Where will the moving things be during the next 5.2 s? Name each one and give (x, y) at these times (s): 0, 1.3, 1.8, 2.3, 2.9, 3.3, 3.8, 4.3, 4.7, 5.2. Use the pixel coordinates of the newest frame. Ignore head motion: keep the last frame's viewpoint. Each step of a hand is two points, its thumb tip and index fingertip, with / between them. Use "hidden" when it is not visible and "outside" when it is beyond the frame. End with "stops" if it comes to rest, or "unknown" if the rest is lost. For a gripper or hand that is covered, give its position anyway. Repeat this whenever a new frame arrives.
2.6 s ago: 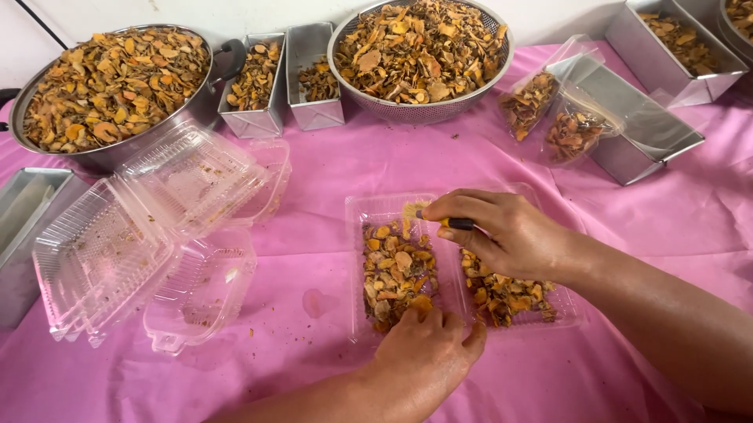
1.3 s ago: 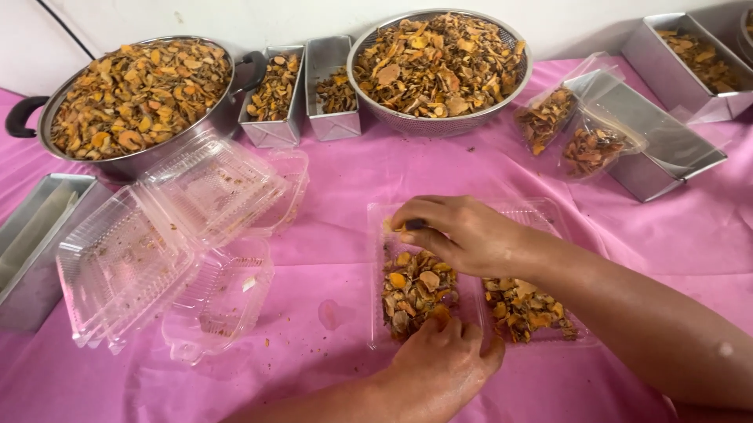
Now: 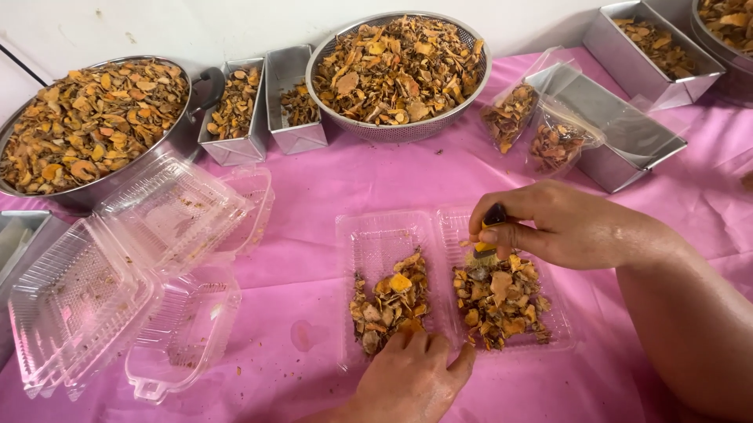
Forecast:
yellow and black paintbrush: (488, 235) (487, 241) (508, 221) (498, 221) (453, 214) (461, 196) (469, 197) (476, 216) (501, 229) (517, 218)
clear clamshell container of dried turmeric slices: (445, 286) (445, 286) (444, 283) (442, 291) (442, 286) (453, 265) (454, 260) (442, 269) stops
left hand: (442, 376)/(470, 345) (429, 378)/(465, 346) (421, 284)/(405, 270) (395, 278)/(411, 263) (413, 281)/(412, 261) (411, 299)/(415, 288) (423, 346)/(449, 323) (389, 348)/(437, 330) (398, 338)/(434, 322) (448, 291)/(450, 303)
right hand: (483, 235)/(476, 240) (476, 244)/(485, 255) (504, 228)/(492, 227) (500, 225)/(485, 222) (447, 211)/(442, 202) (451, 194)/(450, 188) (463, 196)/(462, 190) (474, 222)/(466, 210) (505, 233)/(491, 232) (519, 222)/(499, 210)

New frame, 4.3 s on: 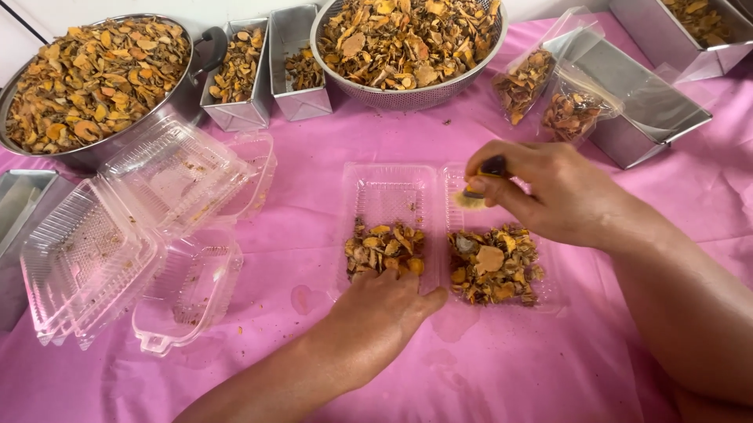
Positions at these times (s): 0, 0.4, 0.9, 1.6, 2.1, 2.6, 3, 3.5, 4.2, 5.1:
yellow and black paintbrush: (480, 182) (505, 192) (521, 180) (525, 172) (533, 174) (531, 167) (533, 129) (617, 103) (612, 118) (592, 122)
small grey dried turmeric piece: (465, 244) (465, 244) hidden hidden hidden (437, 185) (438, 178) (476, 188) (478, 208) (478, 208)
left hand: (387, 312)/(436, 298) (397, 303)/(433, 289) (449, 261)/(451, 272) (444, 258)/(452, 270) (445, 227)/(430, 247) (434, 180)/(440, 185) (430, 178)/(437, 170) (463, 181)/(454, 199) (468, 281)/(475, 288) (460, 268)/(479, 279)
right hand: (478, 188)/(471, 176) (508, 196)/(494, 196) (523, 185)/(504, 172) (528, 179)/(510, 166) (536, 184)/(514, 162) (541, 161)/(515, 153) (548, 120)/(529, 114) (641, 61)/(619, 78) (620, 87)/(614, 93) (587, 97)/(583, 104)

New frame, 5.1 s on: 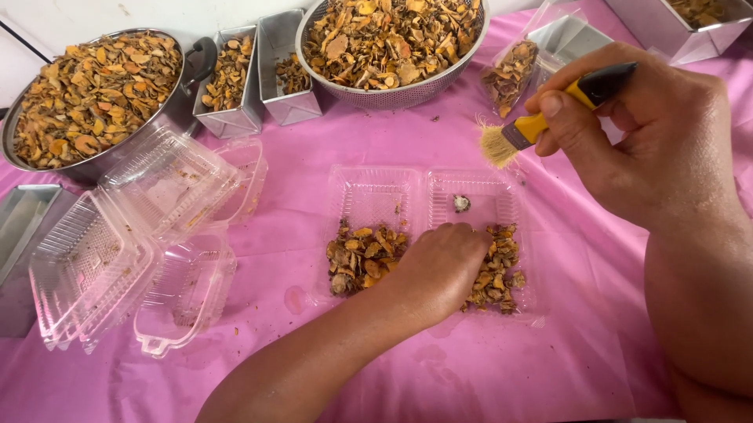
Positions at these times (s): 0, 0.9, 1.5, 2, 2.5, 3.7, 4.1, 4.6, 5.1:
yellow and black paintbrush: (553, 114) (518, 159) (588, 105) (603, 105) (582, 119) (593, 111) (570, 125) (562, 136) (539, 187)
large orange dried turmeric slice: hidden (418, 199) (455, 201) (450, 184) (450, 184) (450, 184) (450, 184) (450, 184) hidden
round tan dried turmeric slice: hidden hidden hidden hidden hidden (455, 180) (448, 198) hidden hidden
dried turmeric slice: hidden hidden hidden hidden hidden hidden hidden (471, 227) (445, 197)
left hand: (447, 264)/(465, 274) (413, 212)/(416, 199) (434, 212)/(453, 201) (427, 259)/(443, 253) (426, 258)/(437, 273) (428, 215)/(439, 208) (452, 255)/(468, 268) (461, 234)/(478, 240) (436, 207)/(438, 199)
right hand: (546, 89)/(543, 96) (535, 135)/(512, 137) (601, 58)/(601, 72) (614, 56)/(605, 79) (591, 83)/(577, 99) (600, 69)/(592, 87) (571, 88)/(562, 109) (566, 102)/(548, 127) (541, 174)/(517, 172)

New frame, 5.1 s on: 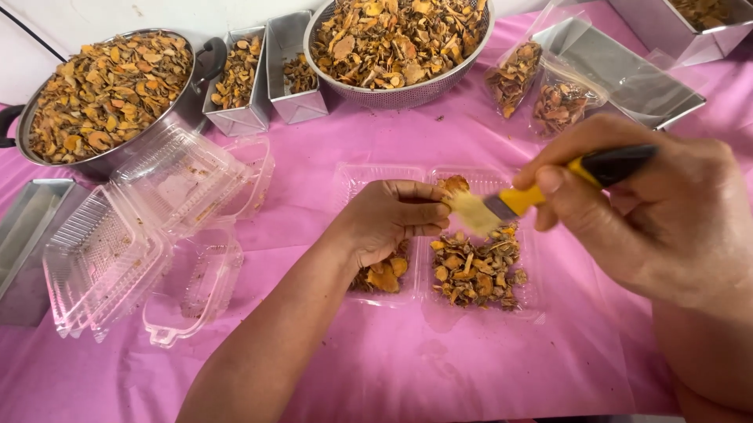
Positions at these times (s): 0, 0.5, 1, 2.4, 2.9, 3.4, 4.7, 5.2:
yellow and black paintbrush: (545, 188) (596, 133) (589, 142) (574, 173) (497, 213) (550, 171) (564, 152) (545, 168)
dried turmeric slice: (451, 197) (456, 184) (467, 189) hidden hidden hidden hidden hidden
dried turmeric slice: hidden hidden hidden (468, 234) (444, 237) (455, 205) hidden hidden
dried turmeric slice: hidden hidden hidden hidden hidden hidden (496, 234) (472, 238)
left hand: (442, 208)/(444, 200) (443, 182)/(451, 176) (438, 197)/(449, 213) (462, 243)/(469, 229) (450, 244)/(455, 239) (449, 209)/(449, 195) (502, 213)/(493, 247) (470, 240)/(470, 221)
right hand: (548, 175)/(524, 173) (603, 96)/(594, 106) (595, 106)/(584, 118) (578, 145)/(554, 151) (494, 209)/(490, 211) (555, 147)/(540, 156) (562, 117)/(557, 134) (537, 151)/(536, 151)

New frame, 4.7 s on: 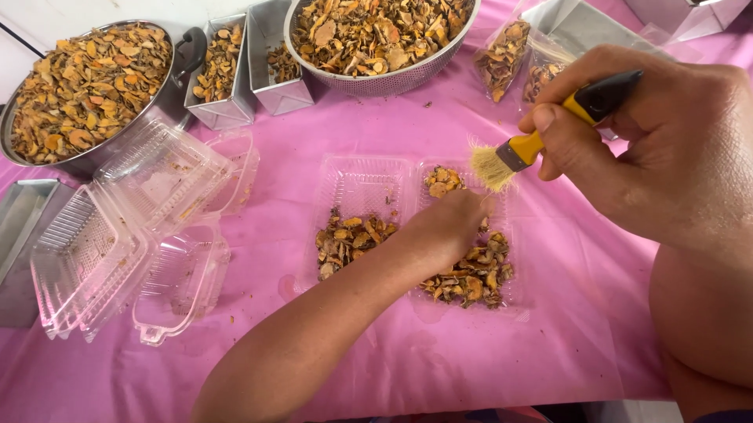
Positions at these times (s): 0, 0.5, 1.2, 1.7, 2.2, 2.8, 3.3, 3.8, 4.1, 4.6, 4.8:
yellow and black paintbrush: (542, 136) (521, 154) (507, 165) (570, 125) (559, 133) (517, 154) (520, 157) (475, 193) (491, 179) (479, 185) (512, 134)
dried turmeric slice: (484, 222) (459, 227) (446, 216) (461, 165) hidden hidden hidden hidden hidden hidden hidden
dried turmeric slice: hidden hidden hidden hidden hidden hidden hidden (445, 221) (447, 221) (437, 212) (437, 190)
left hand: (490, 200)/(481, 235) (458, 229)/(457, 209) (436, 210)/(436, 193) (464, 178)/(471, 170) (448, 244)/(460, 258) (419, 280)/(439, 283) (453, 260)/(441, 263) (445, 218)/(450, 199) (438, 219)/(441, 198) (429, 210)/(432, 185) (425, 193)/(418, 179)
right hand: (539, 98)/(534, 117) (513, 136)/(512, 136) (508, 139)/(490, 148) (571, 88)/(563, 101) (559, 97)/(547, 120) (510, 128)/(513, 140) (512, 134)/(516, 147) (476, 180)/(476, 191) (488, 166)/(484, 190) (477, 171)/(491, 229) (518, 110)/(497, 113)

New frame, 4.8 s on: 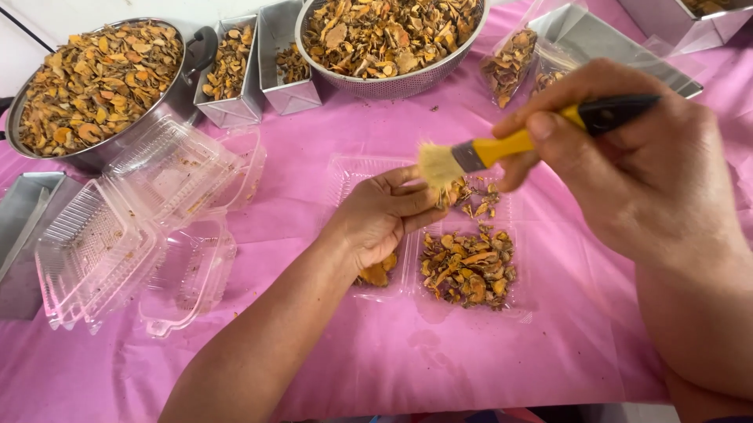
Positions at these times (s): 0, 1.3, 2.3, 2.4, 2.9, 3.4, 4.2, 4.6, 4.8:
yellow and black paintbrush: (524, 140) (541, 146) (512, 203) (512, 184) (513, 190) (511, 175) (524, 173) (511, 178) (509, 179)
dried turmeric slice: hidden hidden (454, 230) (447, 225) (437, 206) (455, 180) (462, 193) hidden hidden
left hand: (431, 197)/(423, 183) (455, 254)/(454, 271) (455, 240)/(468, 228) (448, 231)/(448, 224) (432, 214)/(440, 195) (459, 189)/(473, 168) (444, 190)/(451, 203) (454, 287)/(483, 267) (444, 287)/(460, 287)
right hand: (530, 117)/(509, 119) (540, 118)/(536, 132) (503, 193)/(502, 204) (508, 163)/(505, 187) (508, 167)/(514, 193) (496, 170)/(505, 187) (511, 173)/(515, 180) (501, 178)/(503, 189) (494, 179)/(500, 187)

